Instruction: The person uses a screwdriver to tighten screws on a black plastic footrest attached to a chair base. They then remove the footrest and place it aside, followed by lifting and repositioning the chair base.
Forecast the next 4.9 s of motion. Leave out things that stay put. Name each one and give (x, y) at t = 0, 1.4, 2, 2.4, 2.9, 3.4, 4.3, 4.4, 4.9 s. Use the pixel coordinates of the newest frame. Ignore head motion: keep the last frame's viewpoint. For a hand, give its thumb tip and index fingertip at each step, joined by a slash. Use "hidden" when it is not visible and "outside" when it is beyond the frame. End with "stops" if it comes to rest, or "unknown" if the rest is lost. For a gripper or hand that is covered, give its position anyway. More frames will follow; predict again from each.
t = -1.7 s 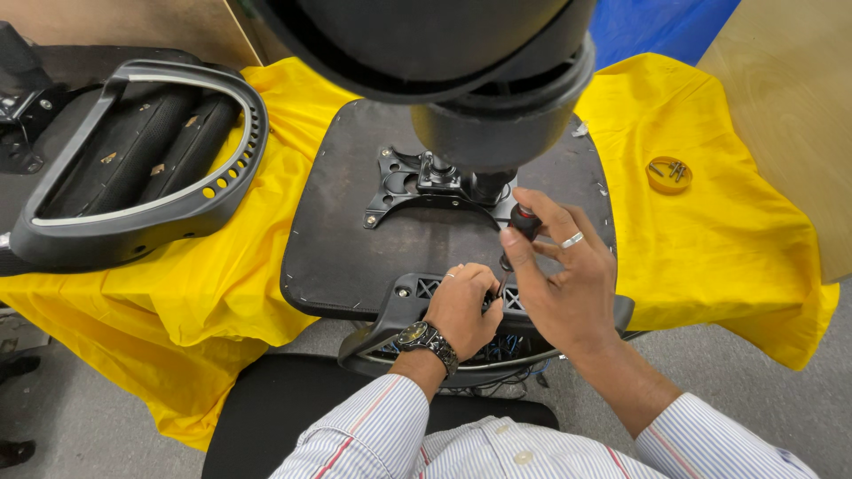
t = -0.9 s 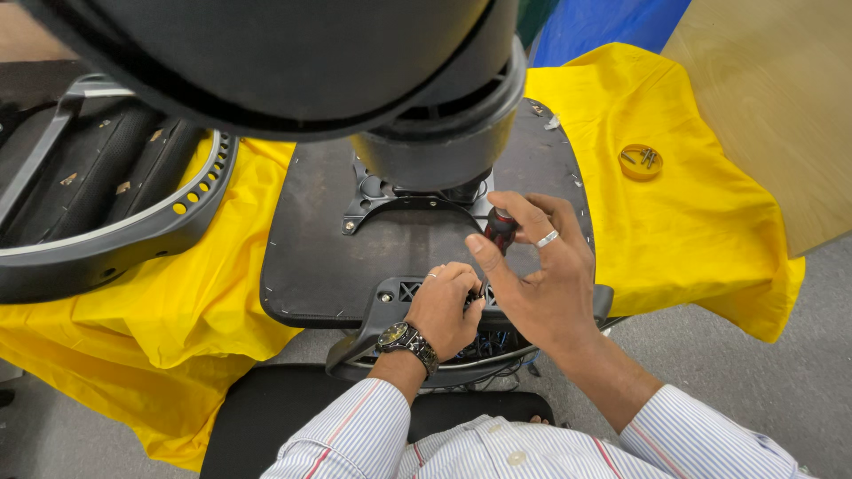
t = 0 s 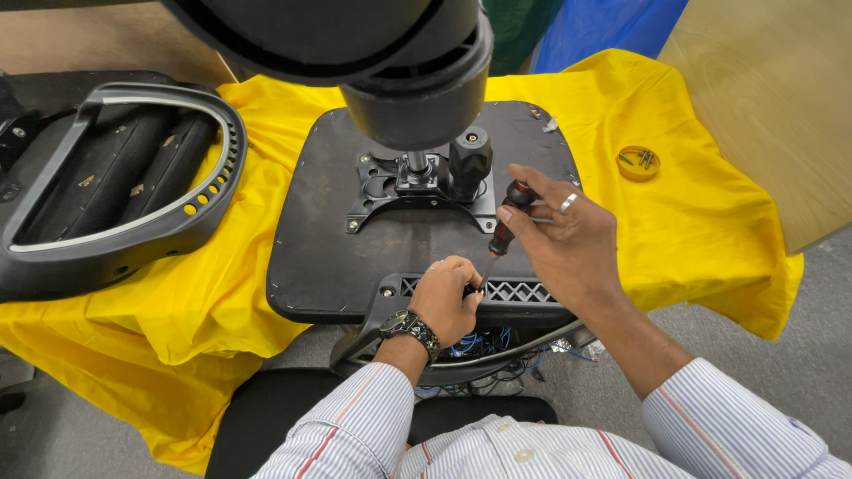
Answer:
right hand: (505, 215)/(513, 173) (490, 234)/(491, 186) (487, 238)/(494, 196) (497, 228)/(504, 185) (471, 248)/(492, 194) (489, 226)/(494, 180) (485, 232)/(504, 185) (492, 223)/(506, 180) (499, 225)/(507, 176)

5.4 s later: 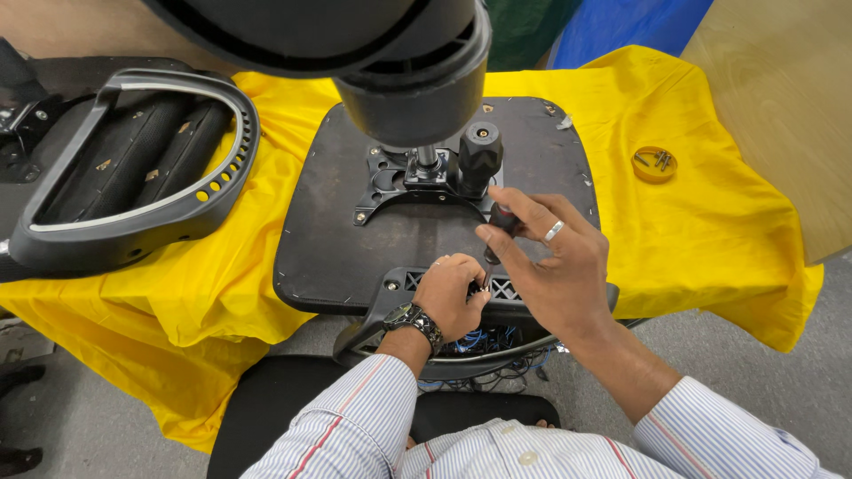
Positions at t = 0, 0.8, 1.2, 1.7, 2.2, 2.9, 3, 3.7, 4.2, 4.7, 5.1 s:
red and black screwdriver: (497, 239) (498, 238) (496, 231) (495, 232) (499, 231) (500, 228) (500, 222) (502, 227) stops
right hand: (487, 232)/(495, 185) (501, 226)/(496, 176) (493, 220)/(495, 173) (481, 225)/(488, 179) (487, 221)/(490, 166) (492, 220)/(488, 165) (484, 231)/(489, 180) stops

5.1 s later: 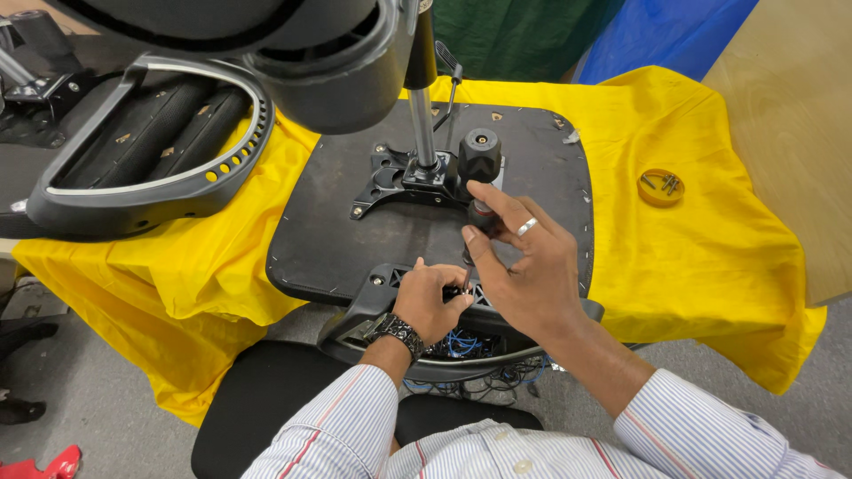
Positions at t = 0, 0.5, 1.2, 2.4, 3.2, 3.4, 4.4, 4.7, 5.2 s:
red and black screwdriver: (475, 234) (474, 238) (468, 238) (674, 223) (821, 230) outside (725, 219) (690, 219) (577, 237)
small metal screw: hidden hidden hidden (519, 259) (649, 254) (638, 259) hidden hidden hidden
left hand: (466, 298)/(463, 291) (468, 301)/(464, 295) (469, 296)/(466, 288) (526, 262)/(517, 257) (663, 260)/(651, 251) (652, 264)/(640, 262) (745, 214)/(717, 246) (690, 221)/(678, 251) (545, 223)/(554, 254)
right hand: (466, 234)/(472, 184) (467, 239)/(470, 192) (454, 243)/(455, 193) (644, 191)/(684, 158) (793, 193)/(818, 198) (821, 183)/(841, 193) (703, 214)/(720, 226) (666, 217)/(682, 226) (549, 228)/(560, 241)

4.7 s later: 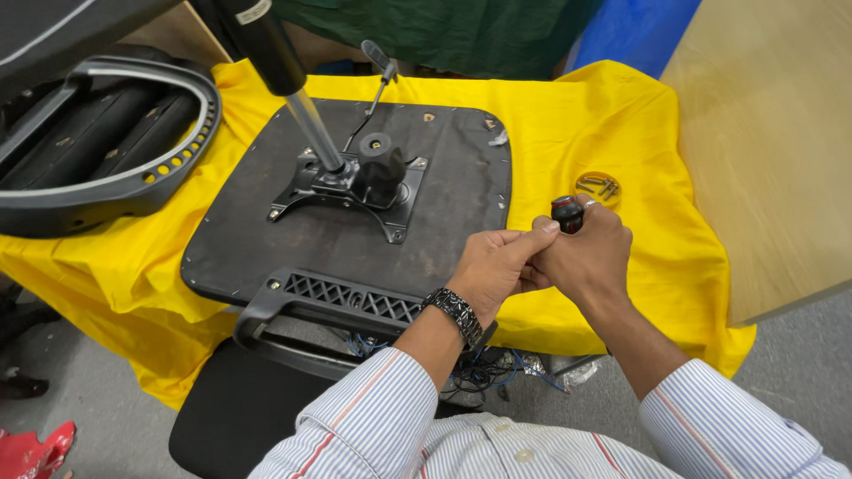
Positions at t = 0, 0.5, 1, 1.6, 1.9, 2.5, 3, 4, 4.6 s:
red and black screwdriver: (568, 224) (456, 243) (356, 313) (356, 366) (361, 364) (278, 277) (222, 242) (214, 244) (150, 251)
black office chair seat with base and armrest: (349, 208) (349, 208) (309, 211) (304, 207) (291, 208) (206, 213) (165, 207) stops
left hand: (551, 227)/(551, 257) (405, 230)/(424, 260) (210, 249)/(211, 246) (205, 260)/(217, 275) (213, 265)/(226, 281) (247, 325)/(250, 294) (247, 335)/(249, 283) stops
right hand: (543, 221)/(564, 230) (427, 234)/(444, 246) (311, 285)/(335, 289) (339, 314)/(352, 337) (350, 311)/(359, 328) (261, 262)/(316, 221) (219, 234)/(233, 190) (206, 242)/(222, 200) (155, 247)/(138, 213)

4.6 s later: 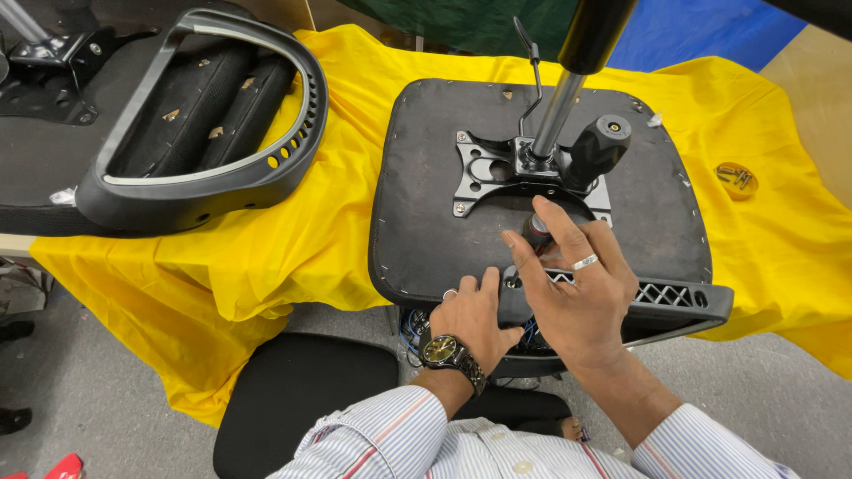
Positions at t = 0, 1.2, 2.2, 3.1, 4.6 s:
left hand: (518, 337)/(491, 278) (525, 277)/(524, 268) (526, 280)/(522, 274) (521, 280)/(516, 276) (525, 287)/(519, 266)
right hand: (515, 239)/(541, 198) (528, 232)/(543, 195) (530, 244)/(554, 204) (540, 237)/(554, 198) (540, 227)/(558, 191)

